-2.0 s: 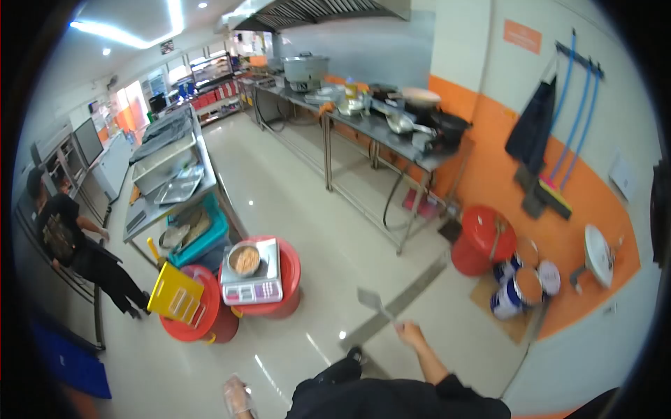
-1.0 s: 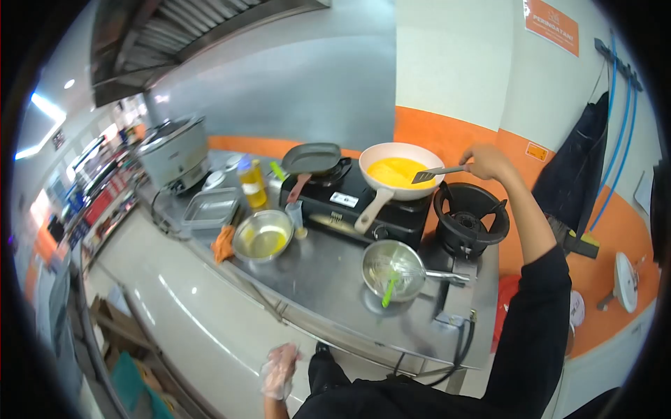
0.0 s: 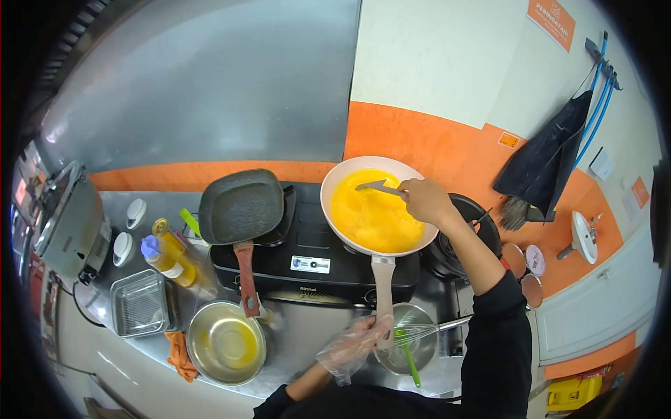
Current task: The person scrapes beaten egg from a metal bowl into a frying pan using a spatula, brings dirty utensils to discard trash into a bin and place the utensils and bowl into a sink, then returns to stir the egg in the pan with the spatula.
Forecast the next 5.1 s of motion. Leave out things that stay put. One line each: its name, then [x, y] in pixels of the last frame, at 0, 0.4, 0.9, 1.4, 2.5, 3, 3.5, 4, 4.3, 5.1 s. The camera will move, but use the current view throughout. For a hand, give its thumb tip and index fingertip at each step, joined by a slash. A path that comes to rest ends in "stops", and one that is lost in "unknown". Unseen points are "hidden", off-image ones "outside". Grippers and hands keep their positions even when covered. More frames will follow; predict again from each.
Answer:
gray spatula: [382, 189] [403, 215] [421, 223] [436, 215] [447, 152] [464, 155] [454, 149] [431, 171] [464, 149] [419, 175]
large metal mixing bowl: [226, 343] [226, 343] [226, 341] [185, 363] [380, 149] [385, 154] [387, 149] [383, 151] [380, 152] [386, 147]
left hand: [389, 321]/[393, 326] [342, 341]/[348, 352] [223, 380]/[218, 375] [183, 405]/[186, 407] [350, 164]/[342, 109] [352, 161]/[360, 115] [358, 163]/[362, 117] [355, 166]/[360, 118] [348, 167]/[356, 118] [354, 171]/[374, 129]
right hand: [407, 197]/[403, 192] [443, 223]/[437, 213] [463, 263]/[459, 251] [462, 268]/[456, 260] [479, 199]/[472, 189] [494, 202]/[491, 183] [490, 196]/[483, 175] [466, 209]/[458, 185] [493, 194]/[486, 179] [456, 199]/[448, 185]

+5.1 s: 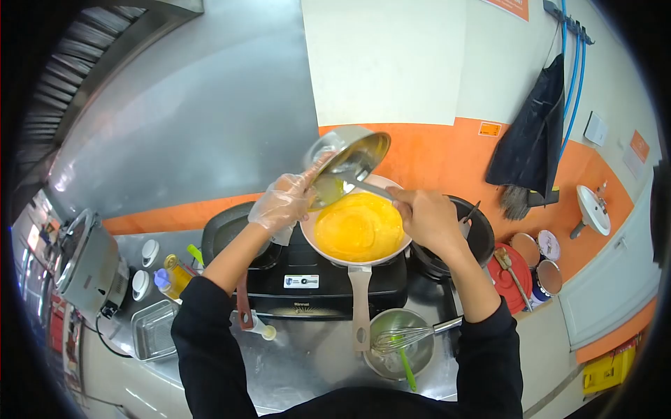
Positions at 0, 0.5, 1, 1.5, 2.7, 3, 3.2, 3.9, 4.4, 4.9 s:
gray spatula: [363, 186] [372, 189] [383, 190] [402, 174] [387, 172] [373, 206] [391, 217] [376, 222] [357, 205] [388, 238]
large metal mixing bowl: [346, 164] [357, 172] [362, 184] [363, 170] [360, 168] [354, 165] [323, 153] [171, 341] [223, 396] [224, 385]
left hand: [307, 194]/[319, 152] [309, 194]/[334, 160] [316, 201]/[343, 170] [323, 198]/[346, 169] [309, 206]/[336, 172] [313, 199]/[317, 156] [297, 194]/[272, 156] [179, 392]/[176, 388] outside [221, 414]/[222, 417]
right hand: [404, 202]/[395, 189] [415, 196]/[401, 186] [414, 199]/[402, 187] [419, 178]/[412, 172] [410, 188]/[404, 177] [404, 210]/[398, 203] [428, 224]/[422, 215] [408, 217]/[402, 216] [382, 213]/[376, 207] [418, 240]/[410, 234]

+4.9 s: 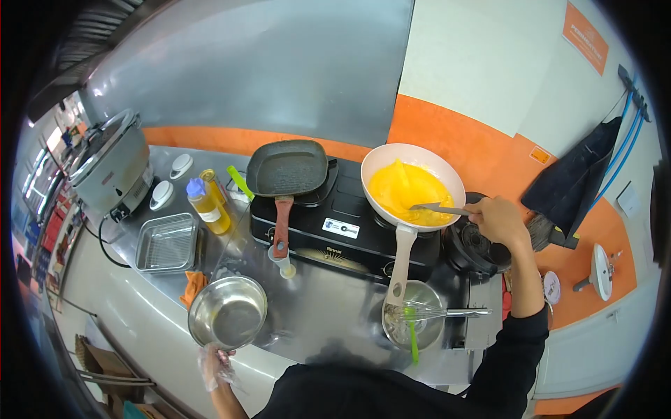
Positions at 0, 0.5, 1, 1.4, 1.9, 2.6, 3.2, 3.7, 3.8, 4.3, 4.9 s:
gray spatula: [442, 209] [439, 213] [425, 198] [424, 205] [420, 226] [430, 220] stops
large metal mixing bowl: [228, 313] [236, 312] [240, 311] [242, 313] [245, 313] [249, 314] [303, 319] [323, 321] stops
metal whisk: [440, 313] [440, 313] [440, 313] [440, 313] [440, 313] [440, 313] [439, 314] [404, 322] [378, 318] [346, 310] [346, 310]
left hand: [213, 343]/[214, 347] [218, 340]/[219, 342] [229, 342]/[226, 340] [237, 343]/[233, 343] [240, 345]/[234, 348] [239, 348]/[236, 345] [274, 343]/[272, 336] [295, 344]/[298, 343] [295, 344]/[298, 346] [294, 351]/[293, 350] [298, 354]/[296, 348]
right hand: [473, 217]/[467, 210] [472, 224]/[466, 216] [439, 221]/[437, 210] [436, 231]/[437, 217] [477, 293]/[490, 278] [443, 335]/[446, 337] [464, 309]/[460, 312] [435, 311]/[428, 318] [404, 305]/[398, 311] [398, 335]/[420, 322] [420, 345]/[423, 338]

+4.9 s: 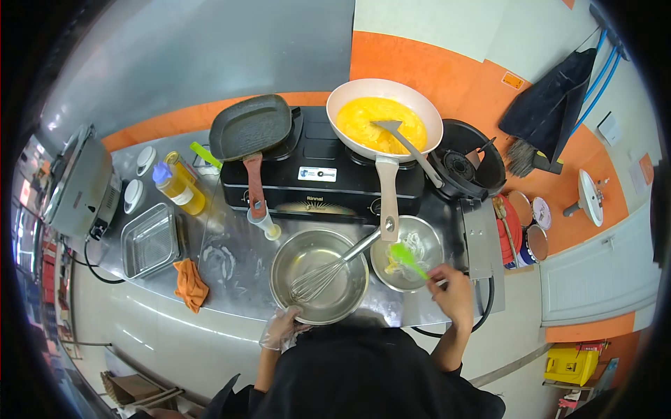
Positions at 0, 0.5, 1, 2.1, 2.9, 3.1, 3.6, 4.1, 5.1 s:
large metal mixing bowl: [319, 277] [319, 276] [320, 277] [324, 327] [528, 407] [543, 408] [566, 408] [588, 391] [605, 362]
metal whisk: [342, 260] [342, 260] [342, 260] [364, 338] outside outside [572, 417] [594, 397] [607, 367]
small green silicone spatula: [413, 265] [334, 277] [334, 277] [340, 336] [526, 416] [544, 413] [568, 410] [588, 394] [604, 366]
crumpled clear plastic with yellow residue: [399, 260] [398, 259] [418, 245] [326, 342] [527, 414] [544, 412] [579, 411] hidden [605, 379]
left hand: [304, 317]/[300, 311] [307, 322]/[299, 311] [301, 310]/[302, 311] [286, 349]/[290, 344] [528, 407]/[530, 398] [547, 406]/[547, 399] [572, 403]/[571, 399] [590, 391]/[588, 389] [606, 364]/[605, 363]
right hand: [426, 281]/[428, 273] [417, 258]/[408, 239] [430, 249]/[429, 237] [402, 354]/[405, 343] outside outside [575, 418]/[579, 415] unknown

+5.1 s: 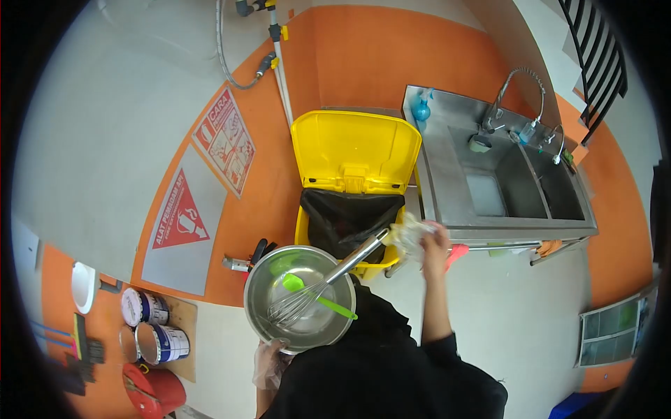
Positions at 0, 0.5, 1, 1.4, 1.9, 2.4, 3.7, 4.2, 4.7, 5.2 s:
large metal mixing bowl: [300, 299] [370, 277] [518, 264] [566, 226] [563, 198] [548, 193] [538, 194] [538, 194] hidden hidden
metal whisk: [328, 280] [400, 271] [547, 275] [573, 246] [577, 208] [561, 198] [551, 200] [551, 200] hidden hidden
small green silicone spatula: [318, 297] [388, 283] [525, 272] [563, 236] [562, 205] [552, 187] [546, 195] [546, 195] hidden hidden
left hand: [281, 341]/[282, 330] [343, 310]/[341, 299] [504, 281]/[501, 276] [563, 236]/[561, 236] [564, 204]/[557, 200] [553, 195]/[542, 190] [567, 192]/[565, 199] [575, 241]/[575, 243] [542, 399]/[541, 395] outside
right hand: [420, 233]/[425, 220] [432, 296]/[427, 270] [570, 279]/[566, 275] [580, 256]/[580, 248] [586, 209]/[580, 208] [569, 195]/[564, 197] [547, 208]/[545, 212] [556, 202]/[555, 203] [502, 290]/[502, 285] [417, 366]/[411, 362]

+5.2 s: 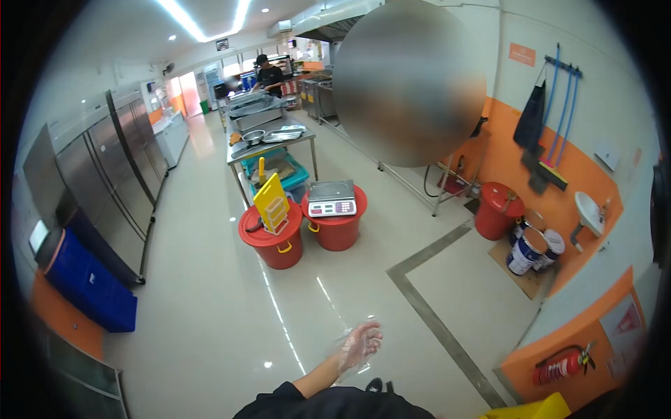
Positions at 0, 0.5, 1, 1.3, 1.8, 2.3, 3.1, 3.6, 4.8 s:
gray spatula: hidden hidden hidden [446, 97] [446, 97] [446, 97] [447, 89] [449, 94] [459, 98]
left hand: [365, 323]/[372, 328] [366, 224]/[369, 227] unknown
right hand: [429, 410]/[432, 409] [434, 239]/[434, 241] unknown

